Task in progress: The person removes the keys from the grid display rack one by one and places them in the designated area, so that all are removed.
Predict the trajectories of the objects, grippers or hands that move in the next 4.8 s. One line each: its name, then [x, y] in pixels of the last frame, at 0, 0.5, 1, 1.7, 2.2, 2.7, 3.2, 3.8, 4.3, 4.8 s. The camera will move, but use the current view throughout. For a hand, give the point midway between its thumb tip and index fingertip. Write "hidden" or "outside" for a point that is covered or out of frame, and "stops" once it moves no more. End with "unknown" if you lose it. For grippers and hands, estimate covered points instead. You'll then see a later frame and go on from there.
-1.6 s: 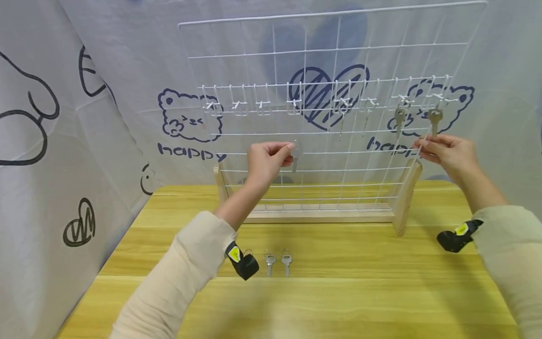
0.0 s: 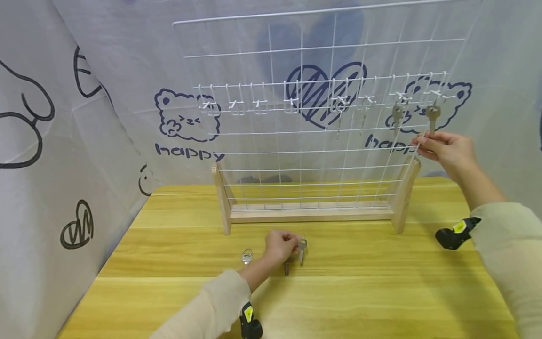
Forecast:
silver key with ring: [302, 248] [304, 257] [303, 260] stops
left hand: [297, 236] [299, 245] [298, 249] [297, 251] [297, 248] [301, 246] [290, 218] [259, 178] [221, 145] [211, 136]

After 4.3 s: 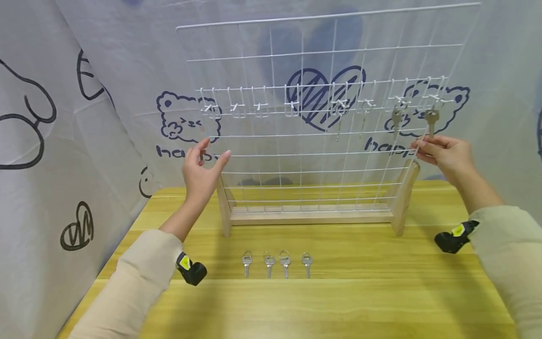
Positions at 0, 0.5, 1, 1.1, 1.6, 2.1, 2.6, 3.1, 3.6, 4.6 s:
silver key with ring: [339, 119] [339, 119] [339, 119] [339, 119] [339, 119] [339, 119] [339, 119] [339, 119] [337, 121] [349, 122]
left hand: [222, 147] [212, 138] stops
right hand: [409, 142] [409, 142] [408, 144] [411, 144] [433, 121] [388, 117] [341, 120] [335, 116] [335, 118] [346, 115]

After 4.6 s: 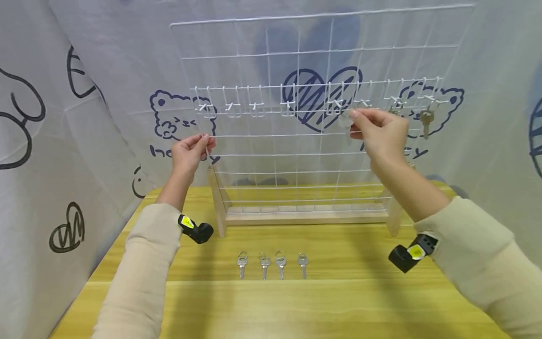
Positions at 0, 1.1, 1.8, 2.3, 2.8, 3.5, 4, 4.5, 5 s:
silver key with ring: [346, 122] [332, 226] [324, 257] [323, 263] stops
right hand: [343, 115] [329, 218] [323, 246] [321, 251] [321, 255] [320, 251] [326, 230] [349, 158] [357, 117]

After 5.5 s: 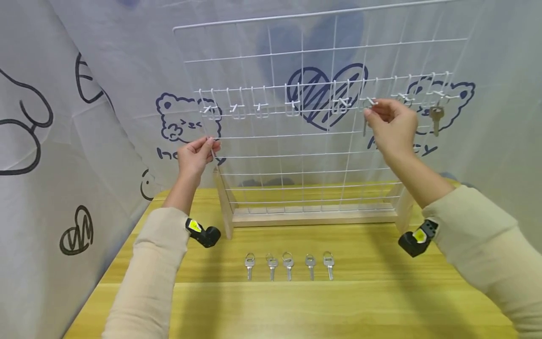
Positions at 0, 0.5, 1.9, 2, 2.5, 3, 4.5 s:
silver key with ring: [366, 116] [364, 114] [370, 142] [368, 148] [363, 177] [356, 216] [351, 262]
right hand: [360, 110] [361, 112] [367, 136] [366, 143] [361, 171] [354, 209] [349, 252]

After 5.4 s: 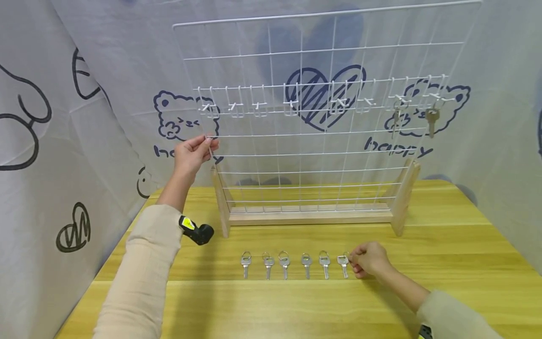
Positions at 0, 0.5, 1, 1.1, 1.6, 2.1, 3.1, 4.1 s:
silver key with ring: [396, 118] [396, 118] [396, 118] [396, 118] [396, 118] [395, 118] [401, 120] [379, 175]
right hand: [344, 255] [343, 251] [357, 194] [363, 181] [391, 129] [388, 113] [399, 109] [375, 165]

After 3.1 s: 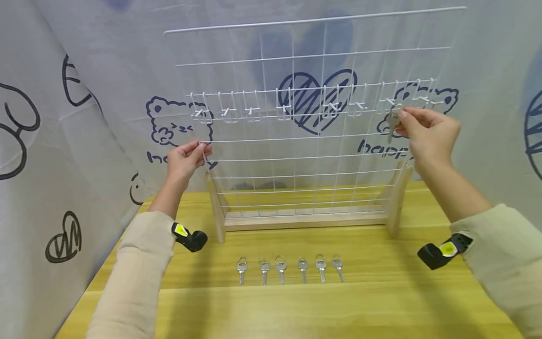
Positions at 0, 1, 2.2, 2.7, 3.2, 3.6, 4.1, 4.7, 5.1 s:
silver key with ring: [392, 123] [372, 177] [373, 214] [369, 227] [367, 240] [365, 253] [359, 268] [353, 265] [354, 266]
right hand: [390, 112] [368, 168] [371, 205] [367, 217] [365, 229] [360, 240] [348, 254] stops

